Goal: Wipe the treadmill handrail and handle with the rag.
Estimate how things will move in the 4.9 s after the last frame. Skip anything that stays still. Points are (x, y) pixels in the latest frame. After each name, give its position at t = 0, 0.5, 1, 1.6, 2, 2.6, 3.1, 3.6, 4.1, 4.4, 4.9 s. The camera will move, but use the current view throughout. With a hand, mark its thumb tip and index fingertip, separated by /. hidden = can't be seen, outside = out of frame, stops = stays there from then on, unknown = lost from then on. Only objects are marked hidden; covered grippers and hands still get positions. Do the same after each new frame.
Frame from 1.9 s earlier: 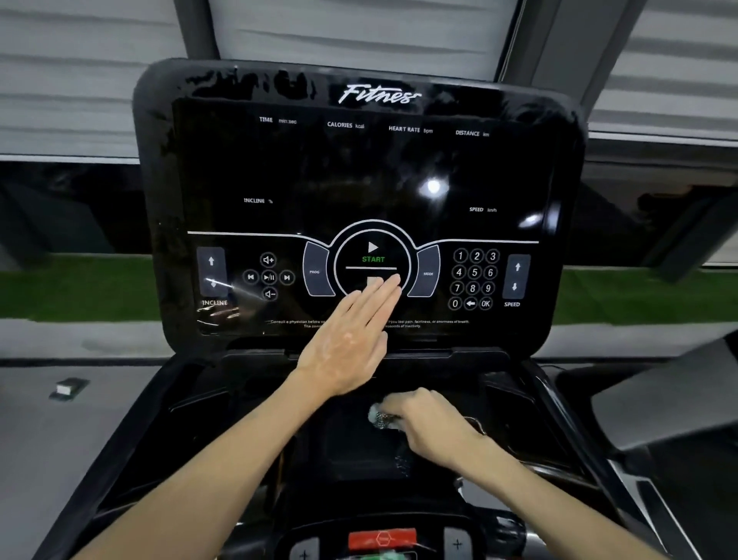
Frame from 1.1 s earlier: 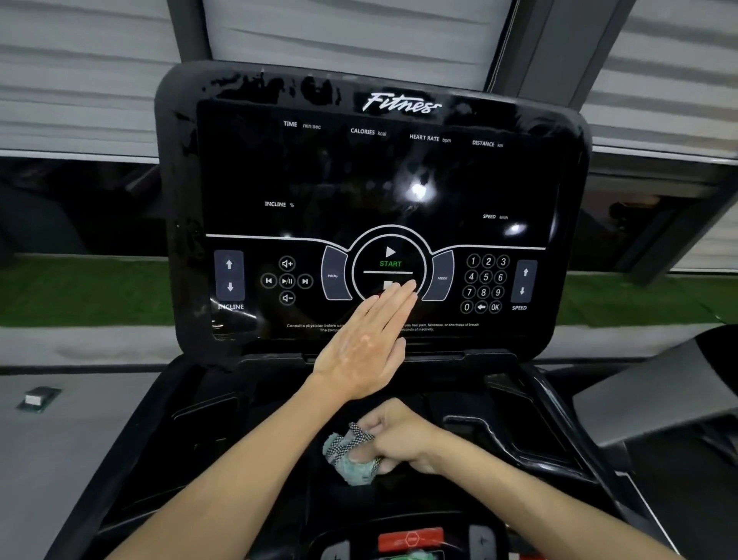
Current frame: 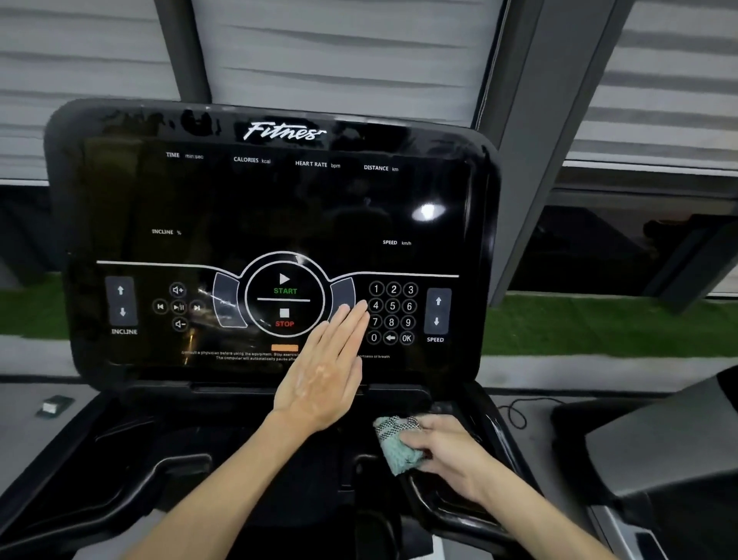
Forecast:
green rag with checkered trim: (399, 443) (369, 444) (345, 446) (364, 458) (359, 457) (377, 459) (398, 464) (423, 509) (482, 541) (444, 533) (500, 531)
left hand: (355, 357)/(361, 312) (351, 360)/(360, 312) (351, 359)/(360, 312) (351, 362)/(360, 313) (353, 361)/(360, 313) (350, 362)/(359, 313) (351, 360)/(359, 311) (380, 367)/(379, 322) stops
right hand: (397, 441)/(388, 431) (404, 456)/(370, 439) (379, 449)/(337, 436) (401, 451)/(355, 450) (389, 448)/(359, 454) (410, 456)/(370, 452) (438, 464)/(391, 455) (477, 531)/(421, 506) (511, 532)/(476, 537) (479, 527)/(437, 521) (530, 515)/(487, 511)

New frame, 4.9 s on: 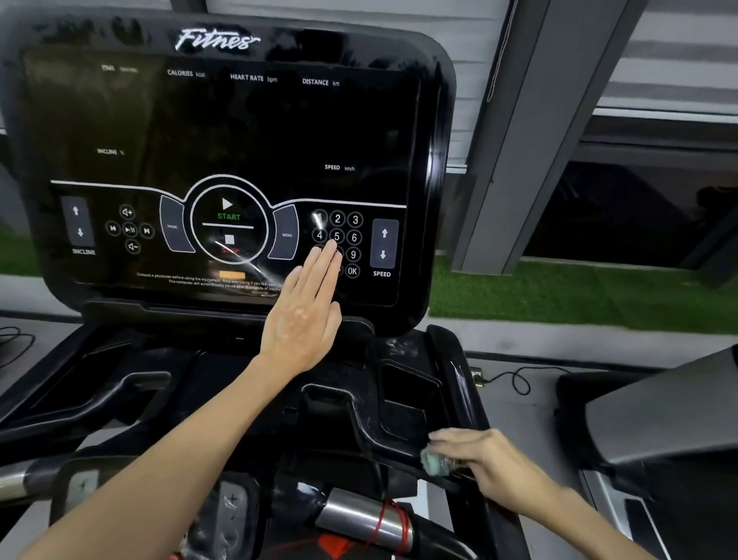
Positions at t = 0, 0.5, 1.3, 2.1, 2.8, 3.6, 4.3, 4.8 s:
green rag with checkered trim: (436, 462) (413, 308) (417, 245) (384, 230) (393, 231) (383, 242) (405, 234) (420, 210)
left hand: (329, 300)/(331, 255) (405, 290)/(414, 262) (392, 214)/(400, 236) (396, 175)/(387, 183) (400, 169)/(396, 139) (389, 116)/(404, 130) (391, 210)/(385, 123) (390, 219)/(380, 107)
right hand: (469, 451)/(425, 442) (413, 304)/(400, 273) (440, 195)/(431, 198) (430, 206)/(413, 201) (417, 233)/(405, 213) (430, 189)/(407, 196) (433, 232)/(432, 171) (455, 200)/(455, 167)

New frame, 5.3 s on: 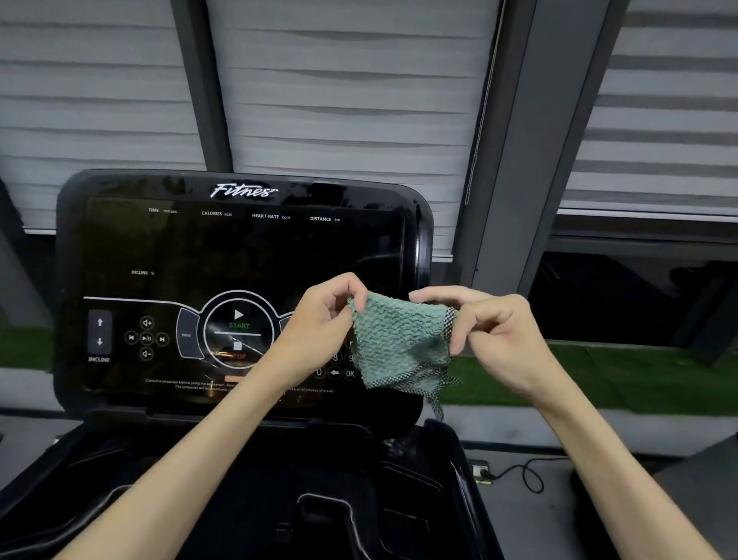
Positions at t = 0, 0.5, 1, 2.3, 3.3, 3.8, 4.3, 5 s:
green rag with checkered trim: (401, 342) (397, 341) (399, 357) (351, 434) (282, 489) (333, 491) (341, 511) outside
left hand: (353, 304)/(363, 311) (369, 295)/(386, 312) (349, 308)/(374, 322) (325, 377)/(335, 351) (314, 392)/(326, 359) (348, 397)/(361, 363) (372, 406)/(380, 370) (379, 406)/(390, 367)
right hand: (467, 342)/(451, 355) (424, 318)/(422, 303) (453, 326)/(431, 332) (355, 432)/(348, 426) (293, 510)/(287, 462) (356, 510)/(339, 490) (362, 536)/(339, 513) outside

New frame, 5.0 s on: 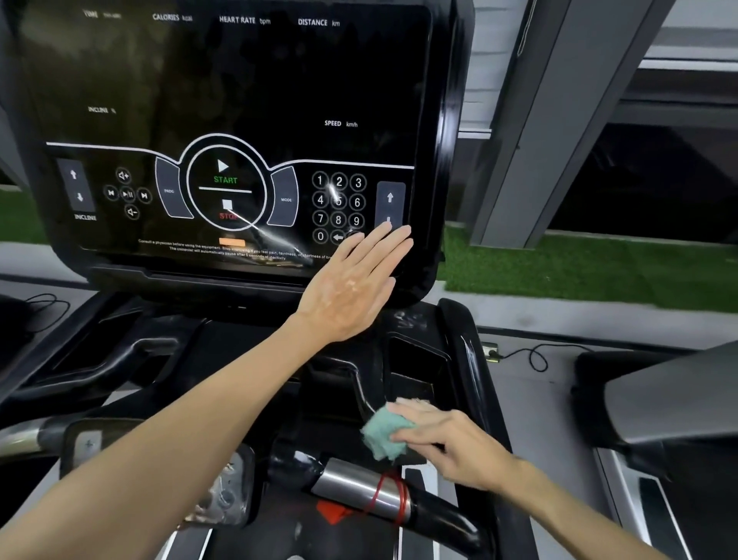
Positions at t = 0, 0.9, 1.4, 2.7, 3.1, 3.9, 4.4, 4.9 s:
green rag with checkered trim: (387, 432) (433, 443) (423, 433) (389, 421) (395, 425) (378, 348) (383, 346) (392, 337)
left hand: (387, 275)/(401, 234) (407, 274)/(419, 234) stops
right hand: (405, 439)/(386, 429) (438, 456)/(438, 462) (419, 448)/(428, 393) (390, 424)/(397, 380) (398, 431)/(399, 386) (387, 343)/(383, 314) (390, 334)/(383, 324) (398, 327)/(391, 313)

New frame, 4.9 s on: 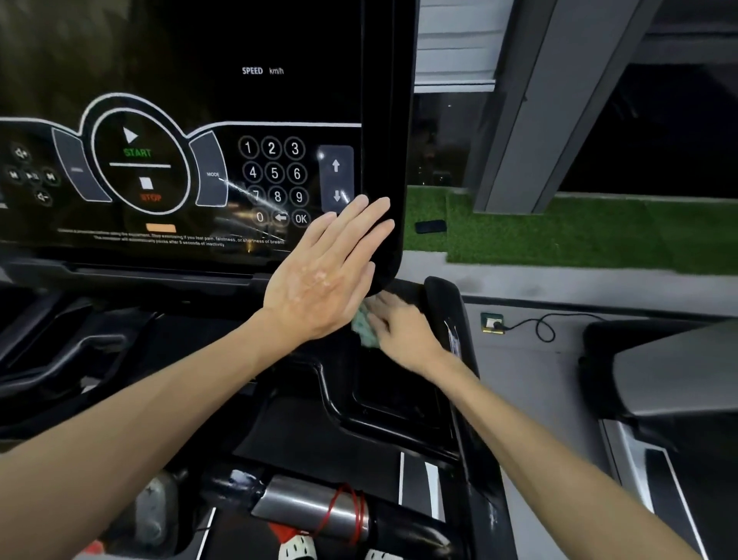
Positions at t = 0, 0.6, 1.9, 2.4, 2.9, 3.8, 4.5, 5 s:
green rag with checkered trim: (366, 326) (378, 309) (393, 330) (395, 306) (397, 285) stops
right hand: (371, 314)/(365, 298) (384, 297)/(384, 291) (406, 336)/(390, 304) (363, 283)/(360, 275) (412, 287)/(404, 281) (414, 289)/(407, 283) (401, 281)/(399, 277) (400, 291)/(401, 285)

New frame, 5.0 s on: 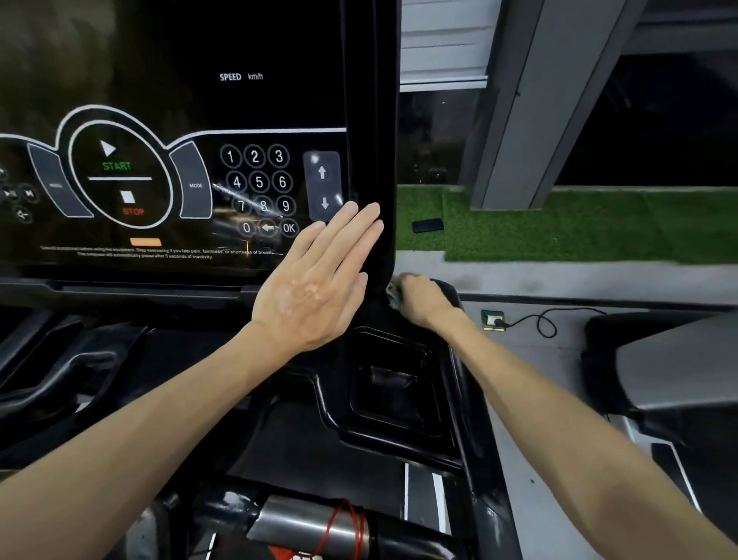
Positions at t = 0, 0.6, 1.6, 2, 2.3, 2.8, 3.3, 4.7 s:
green rag with checkered trim: (394, 292) (418, 290) (414, 305) (401, 321) (407, 342) (410, 289) (434, 381) (439, 373)
right hand: (396, 295)/(398, 289) (423, 290)/(420, 297) (417, 305)/(425, 292) (403, 318)/(402, 300) (413, 347)/(407, 327) (413, 287)/(413, 276) (443, 399)/(430, 355) (438, 376)/(453, 335)

